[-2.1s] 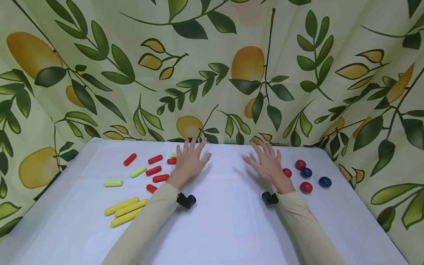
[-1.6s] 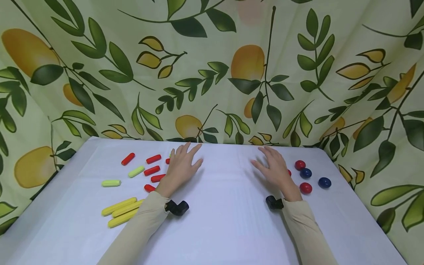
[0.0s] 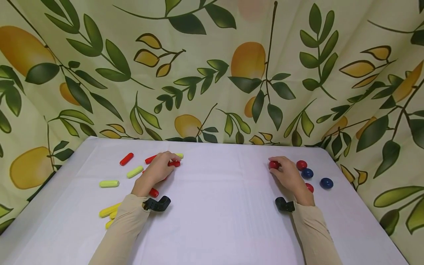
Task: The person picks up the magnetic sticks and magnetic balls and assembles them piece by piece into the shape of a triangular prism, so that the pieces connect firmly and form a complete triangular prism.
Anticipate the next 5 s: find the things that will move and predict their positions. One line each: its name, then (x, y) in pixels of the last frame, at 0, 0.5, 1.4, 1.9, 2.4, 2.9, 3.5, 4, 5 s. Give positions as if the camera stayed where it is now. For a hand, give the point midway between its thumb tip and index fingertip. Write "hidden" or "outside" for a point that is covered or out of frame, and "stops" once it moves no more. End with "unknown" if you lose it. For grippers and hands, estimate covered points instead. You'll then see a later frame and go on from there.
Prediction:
short red magnetic stick: (174, 164) (176, 165) (185, 169) (191, 172) (196, 176) (202, 180) (207, 184) (210, 185) (214, 196)
red magnetic ball: (274, 165) (270, 163) (260, 164) (251, 168) (243, 172) (237, 176) (229, 181) (226, 183) (220, 183)
left hand: (178, 165) (181, 167) (190, 170) (195, 174) (202, 179) (206, 184) (210, 186) (213, 188) (217, 187)
right hand: (273, 166) (270, 165) (260, 166) (251, 169) (242, 175) (236, 180) (228, 184) stops

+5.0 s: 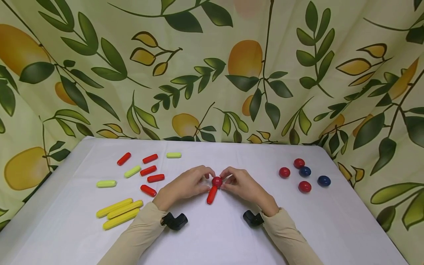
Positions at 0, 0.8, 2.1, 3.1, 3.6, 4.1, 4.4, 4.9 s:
short red magnetic stick: (212, 195) (211, 196) (219, 194) (222, 190) (222, 187) (221, 182) stops
red magnetic ball: (217, 182) (215, 183) (212, 182) (209, 183) stops
red magnetic ball: (284, 173) (284, 173) (284, 171) (274, 170) (263, 172) (251, 173) (245, 175) (238, 179)
right hand: (223, 185) (254, 168) (279, 170) (273, 172) (262, 174) (251, 175) (245, 178) (238, 183)

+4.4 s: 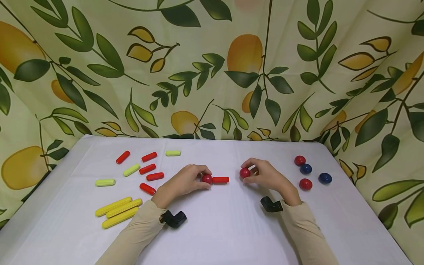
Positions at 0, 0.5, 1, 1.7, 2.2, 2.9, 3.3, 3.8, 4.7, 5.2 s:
short red magnetic stick: (221, 180) (221, 180) (220, 180) (218, 187) (218, 190) (219, 192) (218, 192) (216, 195) (214, 200) (214, 200)
red magnetic ball: (207, 180) (207, 179) (207, 179) (204, 187) (204, 190) (204, 192) (204, 193) (202, 195) (199, 200) (199, 200)
red magnetic ball: (245, 174) (237, 178) (234, 179) (233, 187) (232, 189) (233, 191) (233, 192) (231, 194) (229, 198) (229, 198)
short red magnetic stick: (155, 177) (155, 177) (155, 177) (155, 177) (155, 177) (155, 177) (155, 177) (159, 176) (175, 175) (184, 176)
left hand: (213, 183) (213, 183) (213, 184) (211, 191) (203, 189) (182, 178) (171, 177) (163, 179) (180, 175) (188, 175)
right hand: (245, 176) (237, 181) (234, 183) (232, 190) (231, 193) (232, 194) (232, 195) (230, 197) (228, 203) (228, 204)

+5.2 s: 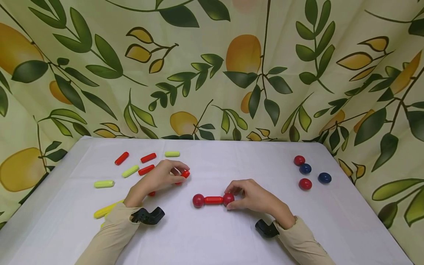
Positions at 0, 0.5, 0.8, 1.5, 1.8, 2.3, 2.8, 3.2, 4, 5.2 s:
short red magnetic stick: (184, 177) (190, 181) (194, 184) (199, 185) (200, 184) stops
left hand: (187, 176) (195, 180) (199, 181) (202, 183) (203, 184) (202, 189) (203, 190) stops
right hand: (228, 204) (229, 205) (228, 205) (228, 205) (228, 205) (228, 205) (228, 206) (234, 203) (264, 185) (292, 180)

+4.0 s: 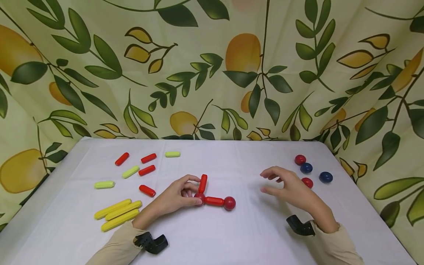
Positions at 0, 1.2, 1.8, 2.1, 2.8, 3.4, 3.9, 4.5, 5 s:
short red magnetic stick: (214, 201) (214, 201) (214, 201) (214, 201) (213, 205) (209, 209) (208, 211) (205, 213) (204, 213)
red magnetic ball: (229, 203) (229, 203) (229, 203) (229, 203) (228, 210) (220, 223) (217, 227) (212, 230) (208, 231)
short red magnetic stick: (203, 184) (203, 184) (203, 183) (203, 183) (205, 184) (210, 187) (212, 189) (215, 192) (215, 195)
red magnetic ball: (307, 183) (307, 183) (307, 183) (304, 182) (290, 180) (270, 182) (255, 186) (241, 190) (231, 192)
right hand: (265, 185) (292, 180) (301, 184) (303, 187) (289, 184) (269, 185) (255, 190) (241, 195) (230, 197)

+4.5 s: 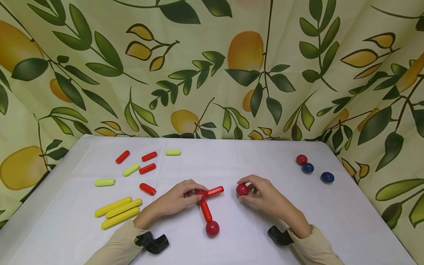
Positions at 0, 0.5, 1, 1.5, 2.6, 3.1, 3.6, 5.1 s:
short red magnetic stick: (206, 212) (205, 212) (201, 208) (204, 204) (205, 204) (205, 202) (205, 197) (200, 197)
red magnetic ball: (201, 197) (202, 197) (202, 193) (207, 190) (207, 189) (209, 188) stops
red magnetic ball: (213, 229) (209, 231) (198, 227) (201, 221) (201, 221) (200, 219) (199, 212) (191, 211)
red magnetic ball: (242, 190) (232, 192) (232, 199) (236, 196) (236, 196) (237, 196) (237, 197) (233, 202)
short red magnetic stick: (148, 189) (148, 189) (148, 189) (148, 189) hidden (152, 191) (164, 186) (192, 190)
left hand: (206, 196) (206, 196) (205, 191) (196, 189) (167, 191) (156, 195) (170, 189) (197, 193)
right hand: (242, 194) (231, 196) (231, 203) (235, 201) (236, 201) (236, 201) (236, 202) (233, 206)

